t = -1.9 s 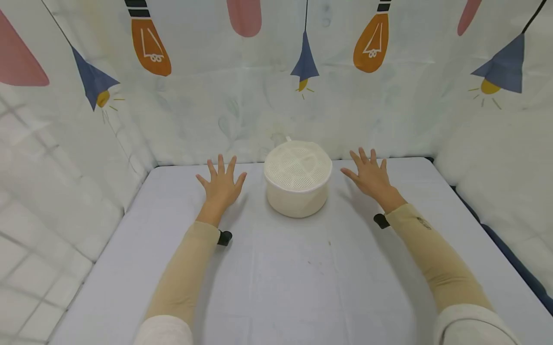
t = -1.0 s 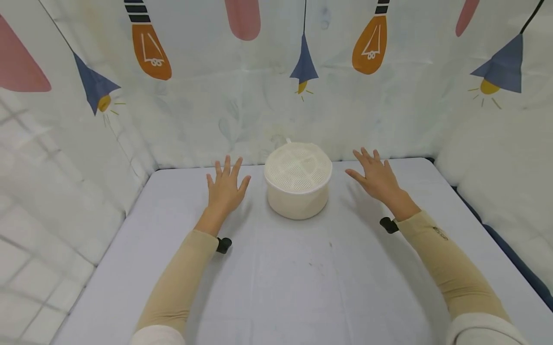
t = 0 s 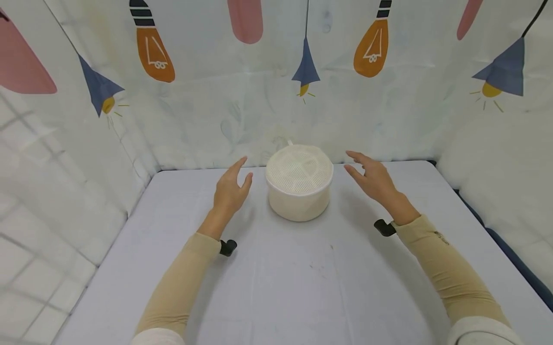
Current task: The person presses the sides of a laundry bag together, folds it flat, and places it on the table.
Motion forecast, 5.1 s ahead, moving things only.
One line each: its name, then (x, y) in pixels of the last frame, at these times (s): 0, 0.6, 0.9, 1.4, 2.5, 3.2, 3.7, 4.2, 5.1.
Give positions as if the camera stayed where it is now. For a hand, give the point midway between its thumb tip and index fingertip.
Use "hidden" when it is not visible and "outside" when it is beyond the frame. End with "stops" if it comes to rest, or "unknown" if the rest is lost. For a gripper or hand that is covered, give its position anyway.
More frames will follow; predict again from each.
left hand: (239, 165) (245, 164) (247, 162) (251, 164) (260, 171) (261, 171) (260, 173) stops
right hand: (340, 159) (334, 158) (331, 162) (327, 163) (321, 167) (320, 168) (319, 168) stops

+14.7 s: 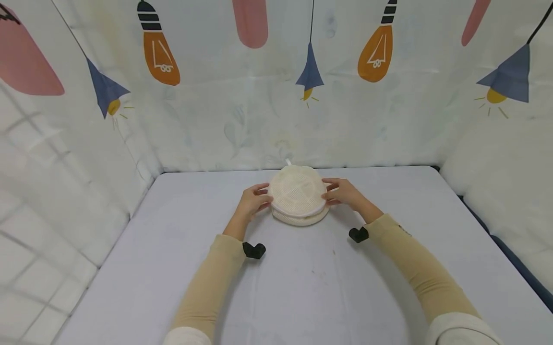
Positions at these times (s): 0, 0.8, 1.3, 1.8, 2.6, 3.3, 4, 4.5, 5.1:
left hand: (262, 192) (263, 193) (264, 195) (263, 194) (266, 195) (280, 193) (284, 192) unknown
right hand: (315, 189) (315, 192) (314, 193) (315, 191) (311, 189) (303, 189) (297, 191) (293, 192) (292, 195)

